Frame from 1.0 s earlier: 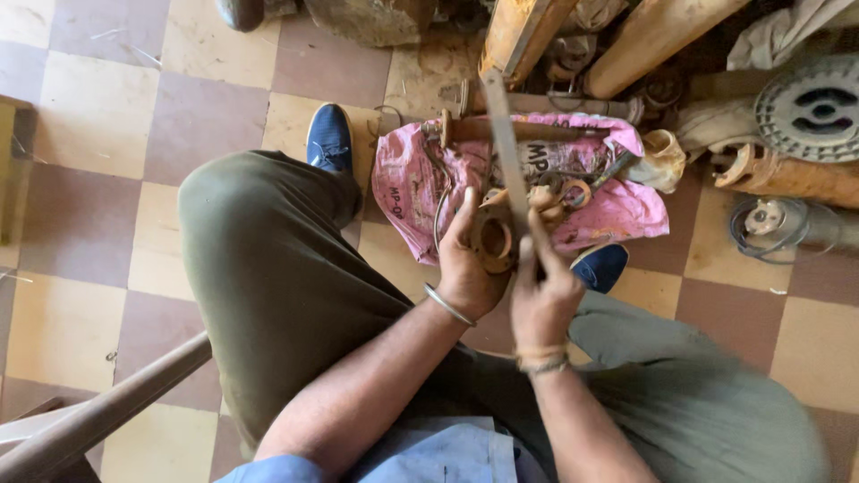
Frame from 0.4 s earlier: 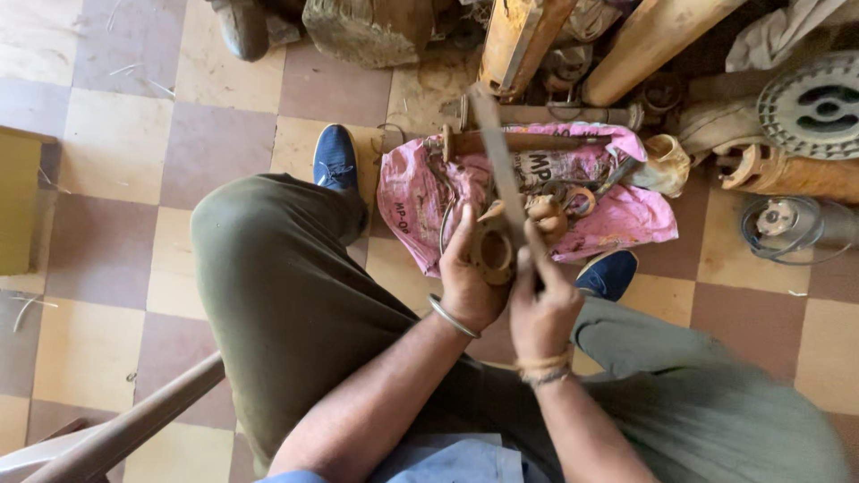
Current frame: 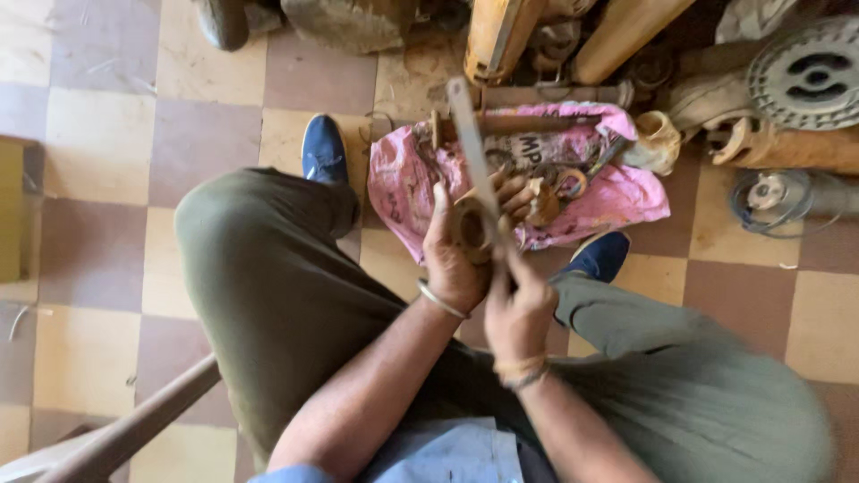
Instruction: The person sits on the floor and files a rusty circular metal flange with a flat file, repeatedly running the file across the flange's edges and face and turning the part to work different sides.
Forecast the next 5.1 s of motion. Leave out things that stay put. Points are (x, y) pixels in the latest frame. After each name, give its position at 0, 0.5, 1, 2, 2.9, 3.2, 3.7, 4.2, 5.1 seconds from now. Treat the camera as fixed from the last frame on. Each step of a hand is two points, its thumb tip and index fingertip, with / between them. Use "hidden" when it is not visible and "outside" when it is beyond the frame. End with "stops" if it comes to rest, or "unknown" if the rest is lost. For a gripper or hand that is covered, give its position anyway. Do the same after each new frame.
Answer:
rusty circular metal flange: (472, 228) (455, 204) (485, 220) (489, 229) (481, 209) (492, 218) (481, 217) (500, 237) (526, 211)
flat metal file blade: (478, 168) (539, 147) (485, 157) (482, 142) (571, 167) (633, 201) (560, 262) (548, 243) (527, 211)
left hand: (429, 184)/(505, 172) (420, 172)/(470, 158) (434, 173)/(506, 166) (412, 183)/(514, 175) (430, 172)/(507, 177) (448, 180)/(518, 187) (414, 194)/(492, 165) (485, 253)/(522, 208) (543, 242)/(549, 182)
right hand: (500, 254)/(505, 222) (553, 244)/(566, 213) (520, 244)/(525, 217) (509, 244)/(510, 212) (561, 266)/(561, 246) (592, 280)/(576, 265) (565, 286)/(560, 266) (533, 241)/(532, 232) (536, 231)/(534, 223)

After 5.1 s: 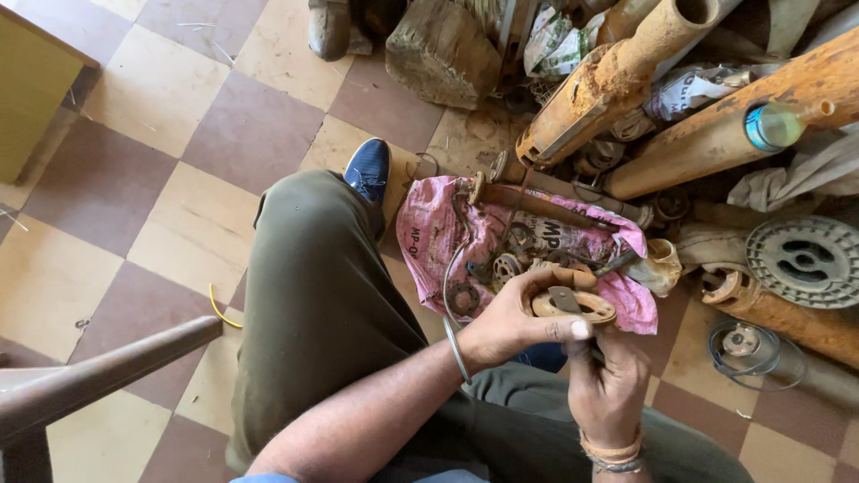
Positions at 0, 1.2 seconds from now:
rusty circular metal flange: (573, 307) (583, 329)
flat metal file blade: (569, 306) (586, 304)
left hand: (587, 341)/(595, 288) (607, 368)/(603, 303)

